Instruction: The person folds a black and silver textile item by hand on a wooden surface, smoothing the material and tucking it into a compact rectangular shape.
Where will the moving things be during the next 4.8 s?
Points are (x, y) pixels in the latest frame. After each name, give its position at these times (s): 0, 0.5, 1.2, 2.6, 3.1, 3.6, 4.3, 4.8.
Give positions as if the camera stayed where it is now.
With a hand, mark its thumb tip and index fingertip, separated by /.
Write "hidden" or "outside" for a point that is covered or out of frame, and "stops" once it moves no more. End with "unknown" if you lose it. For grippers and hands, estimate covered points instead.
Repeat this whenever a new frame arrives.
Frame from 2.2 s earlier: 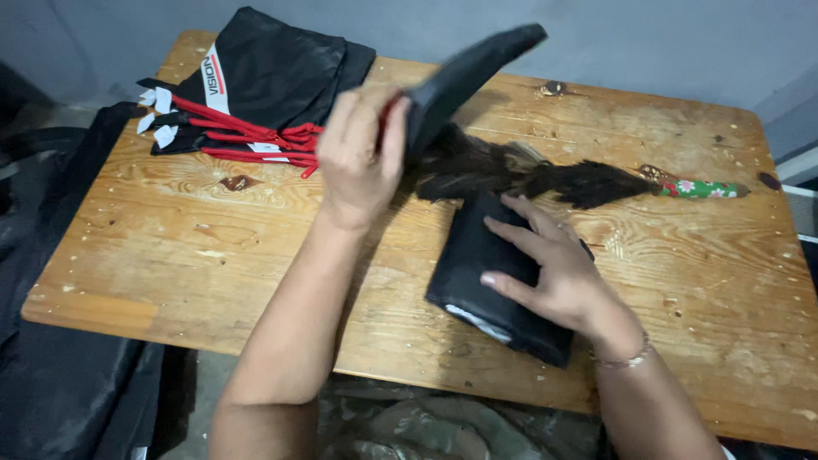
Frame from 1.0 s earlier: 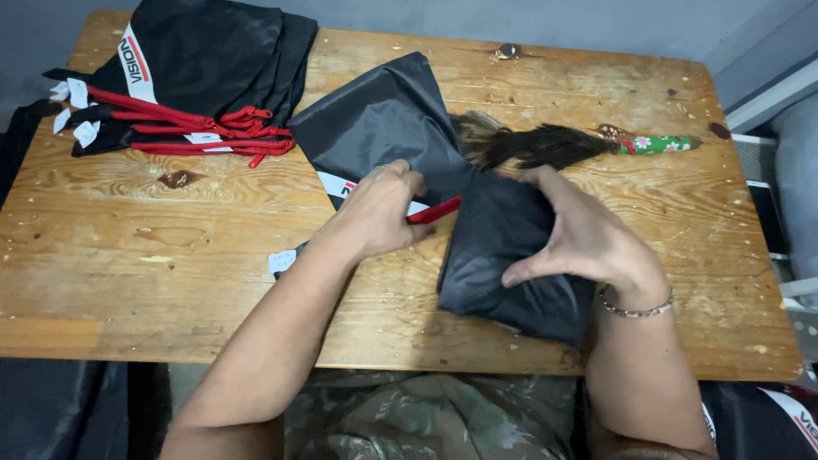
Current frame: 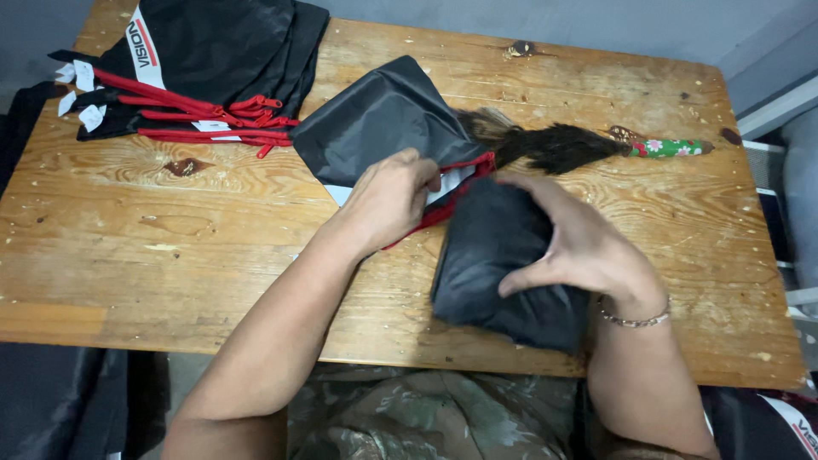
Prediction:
black VISION pouch with red zipper: (383, 134) (388, 138) (407, 140) (420, 143) (418, 135) (410, 147) (403, 156) (376, 176)
folded black and silver textile: (505, 262) (502, 270) (492, 283) (489, 265) (486, 263) (485, 258) (498, 239) (492, 233)
left hand: (422, 188)/(430, 190) (444, 220)/(450, 185) (461, 201)/(472, 187) (396, 256)/(385, 251) (395, 255)/(389, 251) (399, 252)/(398, 250) (419, 246)/(420, 250) (421, 273)/(410, 273)
right hand: (495, 298)/(495, 176) (492, 304)/(486, 179) (467, 310)/(470, 190) (473, 252)/(488, 171) (472, 238)/(491, 164) (468, 238)/(489, 155) (462, 287)/(467, 209) (471, 267)/(461, 220)

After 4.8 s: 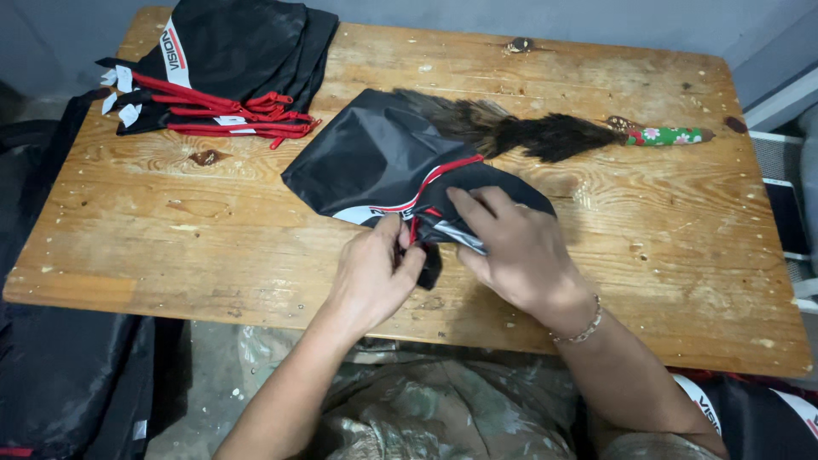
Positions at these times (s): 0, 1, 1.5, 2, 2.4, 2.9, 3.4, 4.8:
black VISION pouch with red zipper: (373, 160) (353, 172) (358, 178) (363, 137) (345, 107) (510, 90) (501, 82) (496, 94)
folded black and silver textile: (479, 211) (470, 215) (475, 215) (490, 195) (480, 196) (485, 226) (481, 216) (465, 221)
left hand: (414, 250)/(405, 251) (382, 263)/(377, 274) (403, 265)/(396, 282) (403, 232)/(376, 217) (452, 215)/(429, 191) (469, 217)/(479, 171) (464, 213)/(454, 136) (455, 222)/(420, 150)
right hand: (461, 244)/(450, 199) (431, 259)/(406, 238) (431, 253)/(408, 225) (437, 230)/(449, 192) (448, 241)/(462, 206) (526, 201)/(546, 128) (517, 191)/(533, 150) (500, 214)/(503, 155)

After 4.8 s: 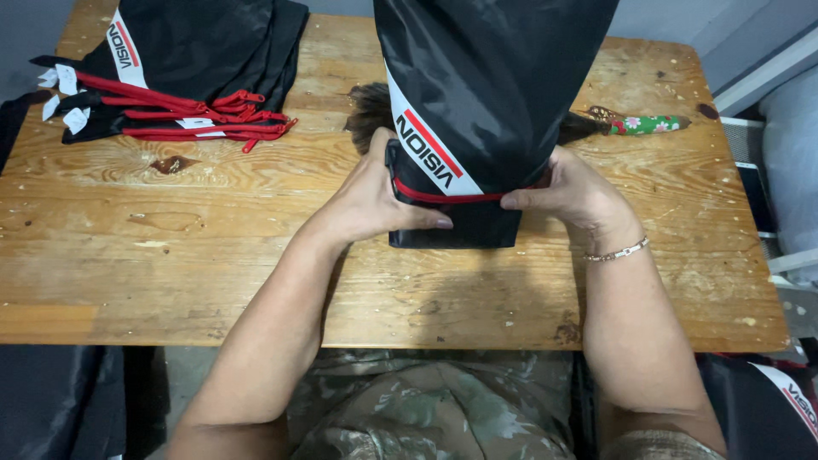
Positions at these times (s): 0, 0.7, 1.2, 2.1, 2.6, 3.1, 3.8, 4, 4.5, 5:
black VISION pouch with red zipper: (483, 87) (501, 89) (482, 83) (457, 96) (455, 107) (443, 115) (435, 122) (432, 126) (429, 169) (426, 186)
folded black and silver textile: (456, 220) hidden hidden (463, 179) (470, 171) hidden hidden hidden hidden hidden
left hand: (449, 223)/(406, 148) (451, 191)/(418, 119) (443, 182)/(417, 146) (438, 193)/(415, 133) (429, 171)/(397, 171) (435, 200)/(408, 180) (455, 224)/(436, 222) (466, 232)/(447, 228) (479, 222)/(482, 186) (467, 212)/(449, 164)
right hand: (491, 210)/(490, 149) (479, 185)/(490, 127) (480, 188)/(486, 150) (471, 228)/(507, 93) (475, 185)/(492, 125) (462, 204)/(468, 127) (474, 161)/(496, 152) (479, 159)/(500, 151) (510, 187)/(492, 142) (480, 166)/(482, 180)

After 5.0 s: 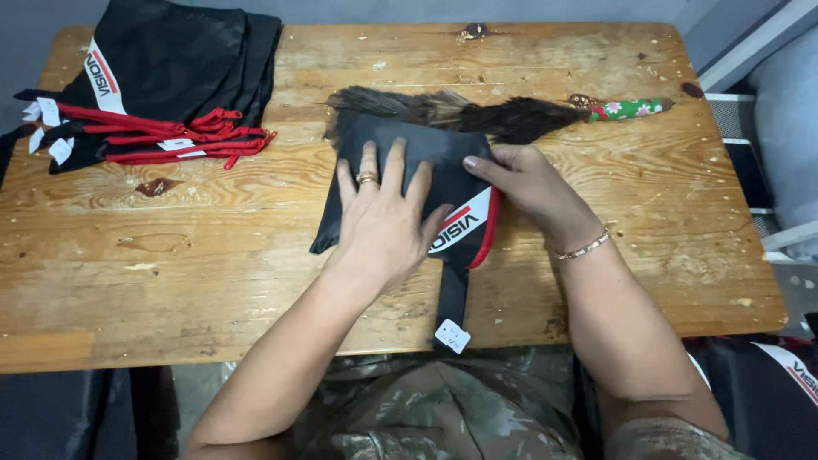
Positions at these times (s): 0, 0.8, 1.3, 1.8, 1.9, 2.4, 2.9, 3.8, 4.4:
black VISION pouch with red zipper: (406, 189) (396, 212) (394, 215) (385, 209) (385, 212) (389, 211) (394, 217) (389, 212) (354, 187)
left hand: (448, 212)/(428, 166) (484, 147)/(425, 153) (462, 148)/(430, 152) (441, 161)/(422, 165) (443, 153)/(419, 165) (466, 144)/(445, 161) (467, 142)/(443, 161) (436, 120)/(427, 146) (342, 73)/(335, 100)
right hand: (459, 165)/(463, 178) (450, 179)/(458, 171) (455, 183)/(454, 161) (451, 188)/(459, 177) (449, 186)/(452, 165) (446, 186)/(445, 154) (476, 161)/(470, 144) (465, 171)/(465, 174) (479, 188)/(473, 190)

